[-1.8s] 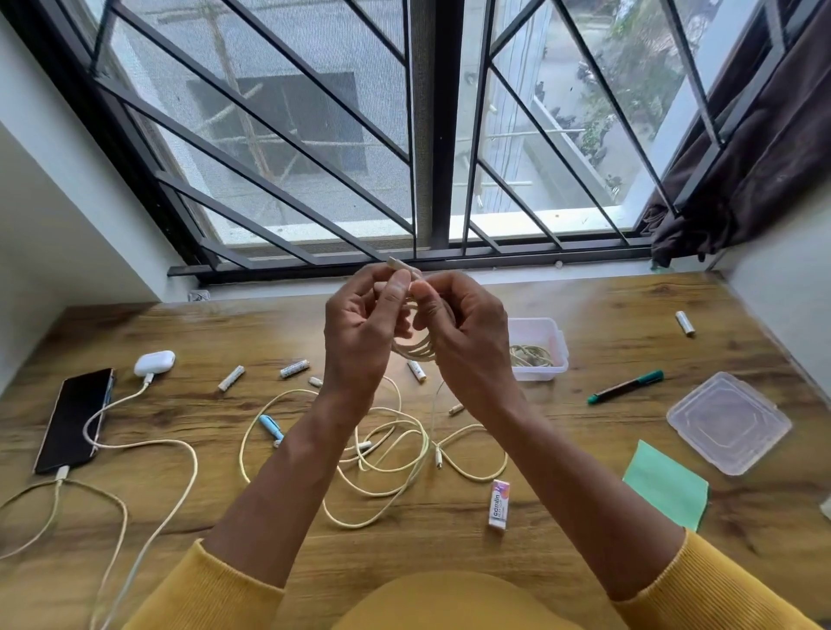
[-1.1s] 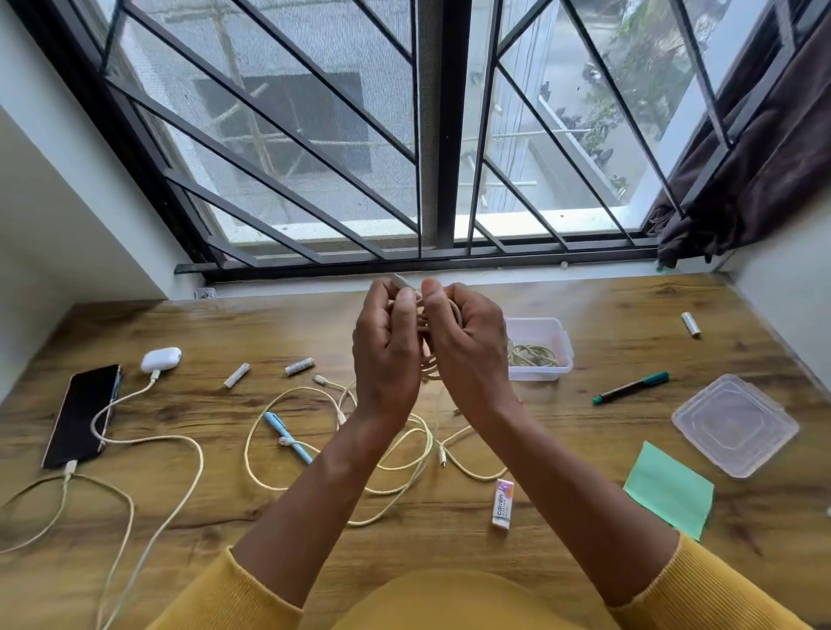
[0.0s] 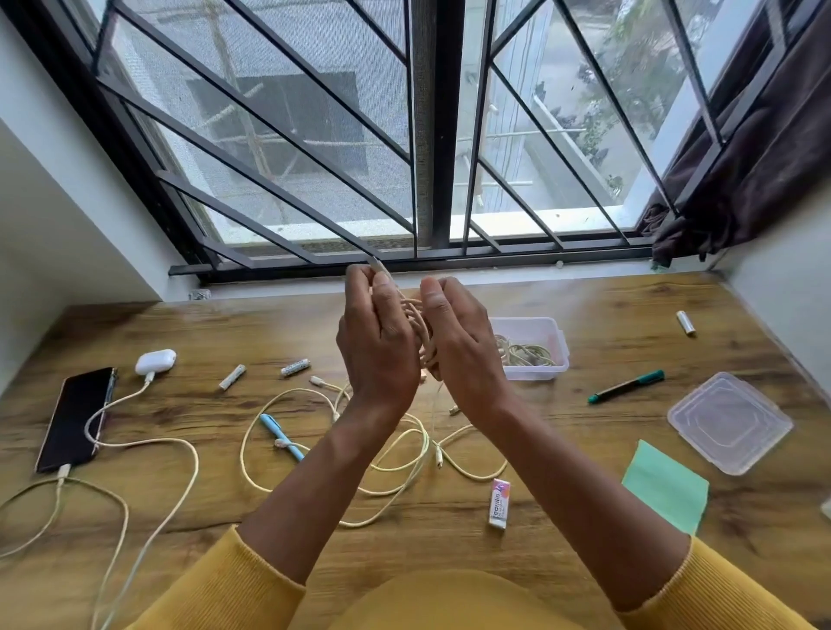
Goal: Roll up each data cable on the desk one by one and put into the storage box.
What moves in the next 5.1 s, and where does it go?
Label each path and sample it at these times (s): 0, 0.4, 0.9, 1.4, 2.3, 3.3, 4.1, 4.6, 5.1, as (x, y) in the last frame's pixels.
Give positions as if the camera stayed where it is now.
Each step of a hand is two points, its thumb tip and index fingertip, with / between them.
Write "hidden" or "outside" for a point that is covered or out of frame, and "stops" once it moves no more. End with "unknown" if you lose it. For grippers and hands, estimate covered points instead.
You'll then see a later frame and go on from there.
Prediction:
beige data cable: (415, 325) (407, 313) (412, 337) (412, 326) (400, 326) (408, 328) (421, 323) (425, 333) (484, 334)
left hand: (375, 276)/(388, 290) (367, 267)/(381, 283) (390, 276)/(395, 304) (377, 263)/(389, 291) (354, 275)/(368, 291) (422, 324)/(407, 304) (405, 319)/(385, 285) (409, 315)/(401, 308) (464, 331)/(460, 317)
right hand: (426, 279)/(425, 317) (417, 288)/(422, 332) (408, 307)/(414, 341) (406, 340)/(414, 334) (414, 308)/(405, 331) (426, 309)/(416, 323) (441, 321)/(433, 318) (439, 328)/(446, 322) (495, 330)/(501, 319)

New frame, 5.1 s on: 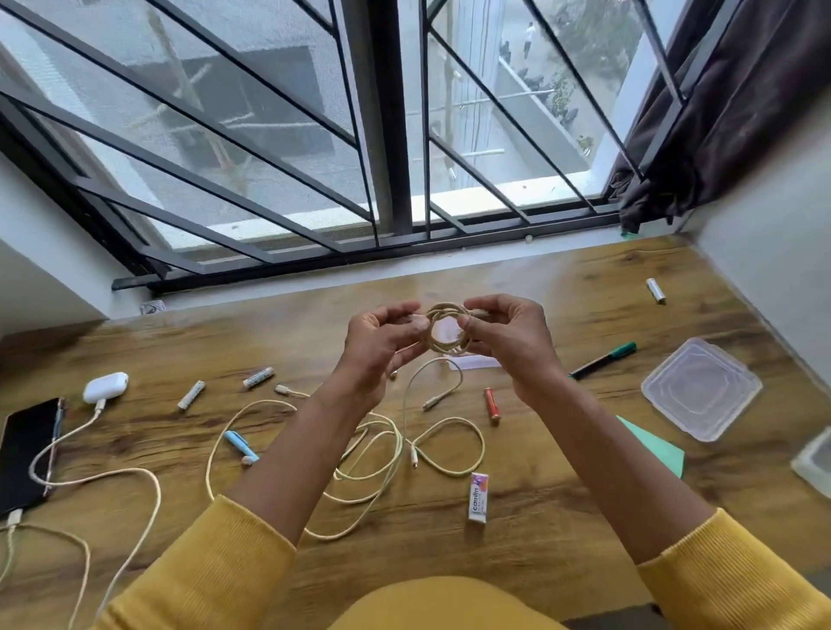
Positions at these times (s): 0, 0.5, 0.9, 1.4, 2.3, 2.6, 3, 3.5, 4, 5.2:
beige data cable: (448, 327) (481, 319) (481, 336) (478, 332) (472, 335) stops
beige data cable: (367, 451) (367, 451) (367, 451) (367, 451) (367, 451) (338, 448) (329, 435) (328, 421) (334, 378) (331, 346)
left hand: (425, 327)/(421, 311) (467, 313)/(460, 309) (470, 313)/(454, 318) (467, 309)/(460, 306) (345, 430)/(346, 416) (322, 459)/(321, 440) (322, 464)/(329, 432) (312, 388)/(315, 371) (265, 298)/(265, 282) (317, 312)/(324, 305)
right hand: (458, 323)/(465, 310) (494, 307)/(502, 305) (496, 315)/(500, 318) (489, 314)/(490, 310) (401, 411)/(395, 402) (384, 432)/(367, 414) (357, 426)/(348, 424) (384, 404)/(356, 371) (346, 395)/(331, 399) (339, 363)/(338, 351)

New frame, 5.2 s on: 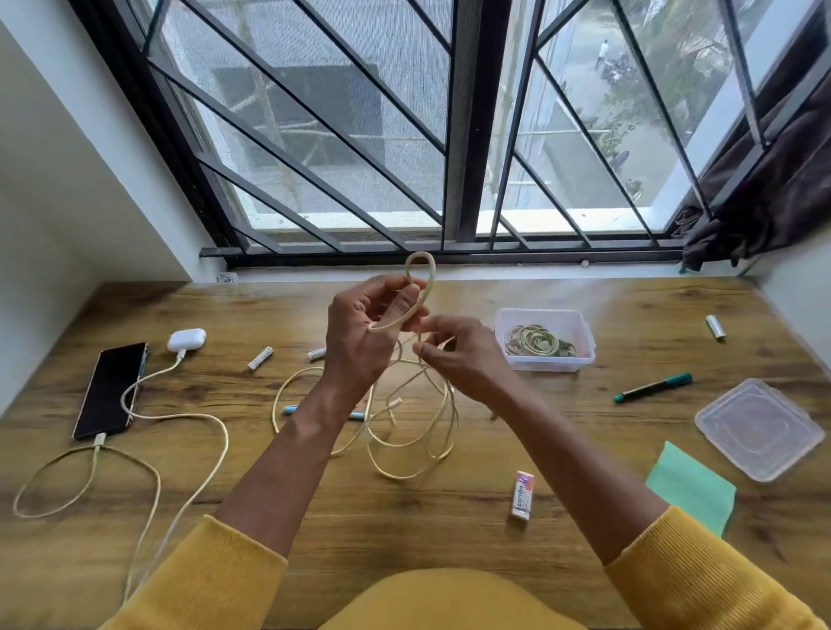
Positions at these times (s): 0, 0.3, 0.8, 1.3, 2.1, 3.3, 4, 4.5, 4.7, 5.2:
beige data cable: (413, 325) (422, 338) (450, 338) (451, 327) (428, 375) (444, 409) (418, 390) (421, 387) (429, 379) (468, 363)
left hand: (413, 289)/(417, 285) (408, 306)/(409, 289) (420, 311)/(413, 297) (410, 276)/(420, 276) (405, 335)/(416, 284) (407, 315)/(416, 340) (409, 318)/(414, 329) (416, 333)/(418, 333) (413, 331)/(419, 331) (469, 380)/(473, 384)
right hand: (413, 343)/(412, 332) (418, 324)/(416, 329) (415, 272)/(407, 268) (449, 228)/(436, 220) (450, 316)/(442, 305) (402, 357)/(398, 351) (426, 333)/(408, 318) (440, 343)/(427, 363) (460, 325)/(434, 341) (474, 314)/(468, 283)

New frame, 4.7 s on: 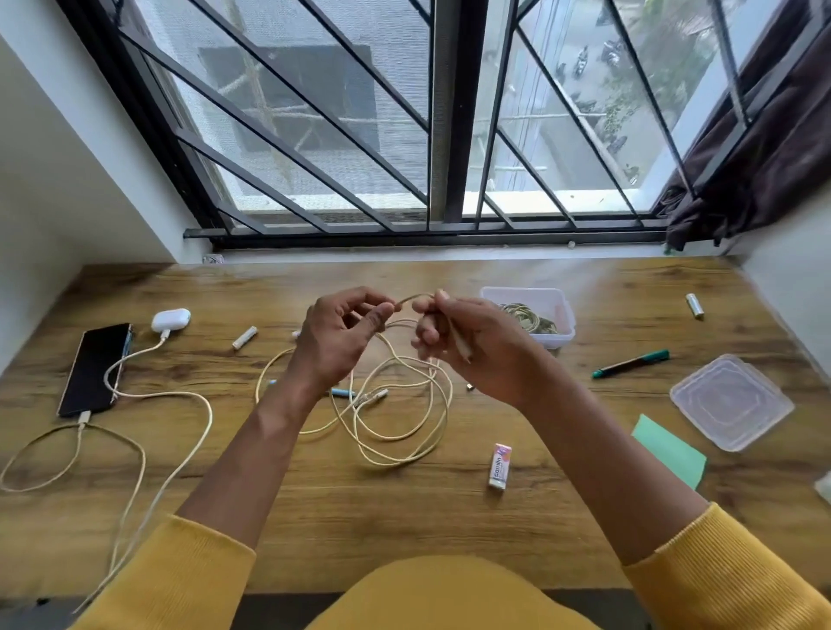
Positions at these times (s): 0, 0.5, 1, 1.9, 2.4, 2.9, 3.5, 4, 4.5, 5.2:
beige data cable: (403, 351) (443, 335) (413, 339) (401, 320) (444, 279) (461, 270) (406, 272) (438, 234) stops
left hand: (390, 306)/(396, 305) (444, 352)/(448, 356) (407, 325)/(418, 301) (390, 282)/(390, 270) (413, 314)/(427, 306) (454, 320)/(455, 309) (405, 251)/(402, 249) (399, 260)/(412, 267) (441, 304)/(444, 280) (417, 276)/(425, 243)
right hand: (434, 298)/(407, 313) (450, 288)/(445, 258) (427, 336)/(402, 321) (415, 323)/(394, 336) (451, 256)/(429, 238) (459, 253)/(445, 232) (422, 272)/(398, 302) (440, 219)/(406, 204) (435, 237)/(428, 206) (434, 260)/(417, 253)

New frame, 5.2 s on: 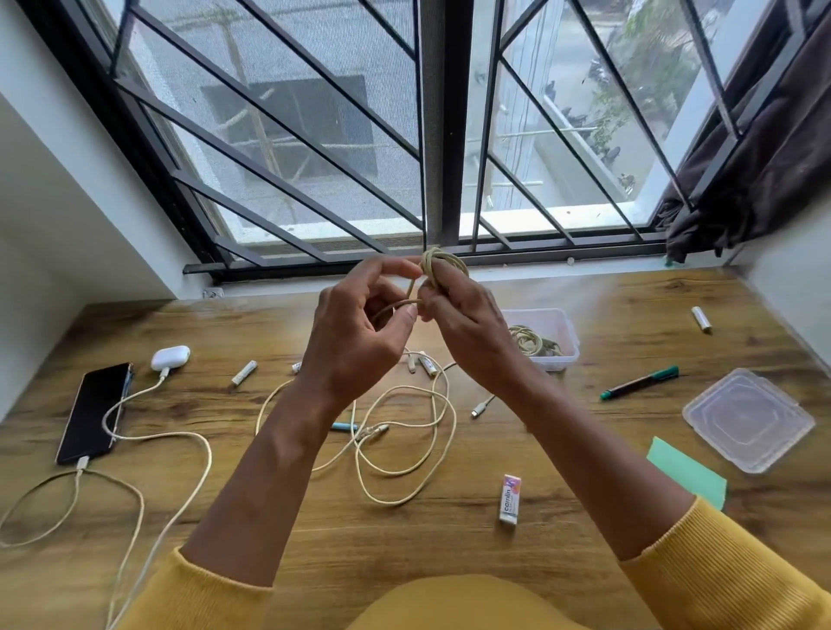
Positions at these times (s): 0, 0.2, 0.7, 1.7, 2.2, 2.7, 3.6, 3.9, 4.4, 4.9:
beige data cable: (434, 270) (432, 271) (428, 271) (424, 305) (427, 303) (458, 277) (410, 286) (406, 285) (423, 291) (465, 281)
left hand: (412, 309)/(418, 277) (411, 299)/(420, 271) (415, 288)/(409, 298) (412, 304)/(411, 263) (392, 299)/(436, 335) (462, 349)/(465, 378) (405, 278)/(409, 262) (401, 270)/(401, 272) (398, 294)/(412, 289) (461, 361)/(471, 341)
right hand: (429, 291)/(411, 285) (422, 298)/(425, 307) (418, 280)/(400, 284) (419, 301)/(404, 312) (421, 298)/(401, 311) (446, 269)/(429, 255) (421, 286)/(399, 316) (416, 290)/(395, 319) (426, 282)/(401, 292) (446, 270)/(436, 261)

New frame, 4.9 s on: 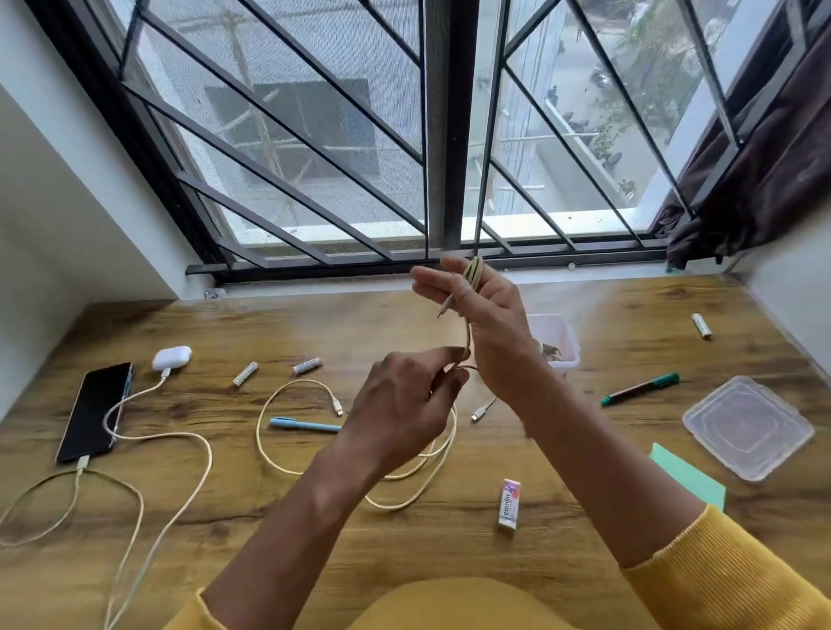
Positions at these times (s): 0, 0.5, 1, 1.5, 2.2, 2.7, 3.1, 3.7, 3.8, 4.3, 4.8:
beige data cable: (467, 286) (427, 346) (405, 321) (446, 301) (427, 320) (418, 346) (390, 352) (396, 347) (395, 347) (409, 340) (409, 332)
left hand: (463, 366)/(472, 346) (419, 324)/(412, 327) (370, 302)/(385, 337) (427, 357)/(429, 331) (438, 334)/(428, 321) (431, 350)/(432, 316) (410, 351)/(414, 335) (416, 340)/(399, 339) (418, 338)/(399, 335) (412, 333)/(405, 318) (399, 310)/(393, 307)
right hand: (449, 275)/(439, 265) (439, 307)/(404, 370) (421, 318)/(386, 335) (443, 287)/(417, 272) (429, 299)/(395, 312) (433, 291)/(380, 351) (402, 329)/(387, 362) (404, 374)/(393, 338) (405, 364)/(391, 335) (422, 334)/(402, 315) (417, 324)/(398, 312)

